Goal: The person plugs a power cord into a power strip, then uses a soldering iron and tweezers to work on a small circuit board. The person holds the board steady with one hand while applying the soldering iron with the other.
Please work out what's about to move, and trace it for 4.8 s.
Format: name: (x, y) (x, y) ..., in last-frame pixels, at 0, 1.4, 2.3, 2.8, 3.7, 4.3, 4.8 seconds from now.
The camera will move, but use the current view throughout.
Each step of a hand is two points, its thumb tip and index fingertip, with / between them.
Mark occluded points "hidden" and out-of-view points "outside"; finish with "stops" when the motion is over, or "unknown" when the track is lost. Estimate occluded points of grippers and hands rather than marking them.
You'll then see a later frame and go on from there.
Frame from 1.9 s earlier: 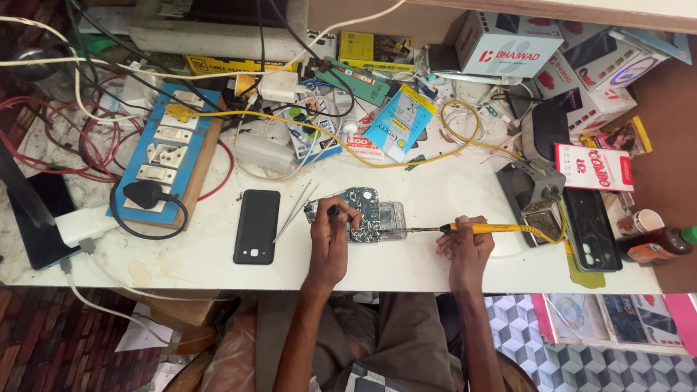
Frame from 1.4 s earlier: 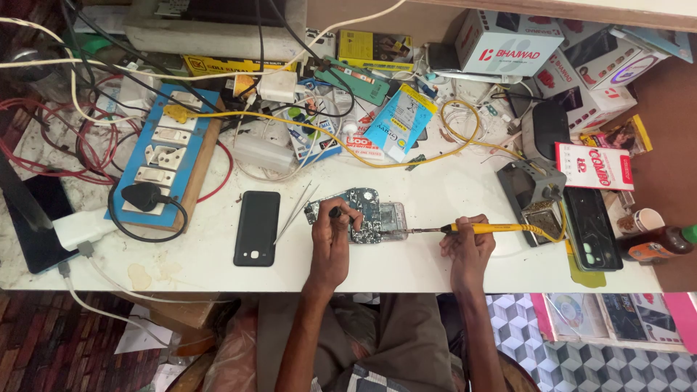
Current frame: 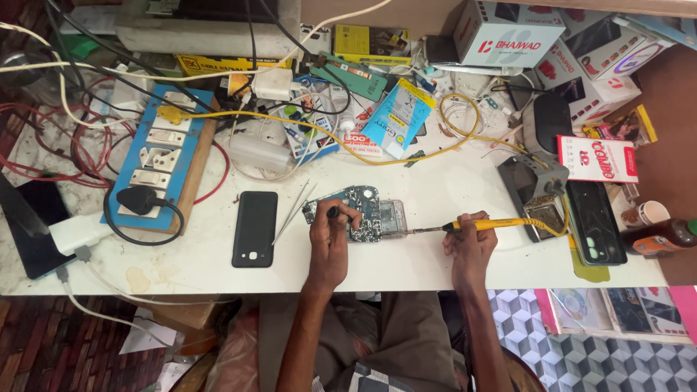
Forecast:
right hand: (467, 213)/(463, 225) (467, 213)/(462, 224) (468, 215)/(466, 226) (468, 215)/(467, 225) (475, 214)/(464, 215) (468, 212)/(455, 212) (467, 211)/(457, 212)

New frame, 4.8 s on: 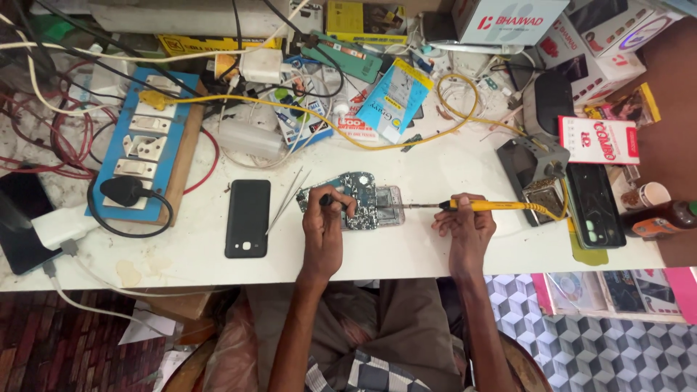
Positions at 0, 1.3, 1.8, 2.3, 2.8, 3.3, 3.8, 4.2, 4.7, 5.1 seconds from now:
right hand: (465, 198)/(454, 199) (455, 189)/(448, 195) (459, 193)/(451, 196) (479, 198)/(460, 205) (472, 195)/(463, 204) (472, 203)/(462, 210) stops

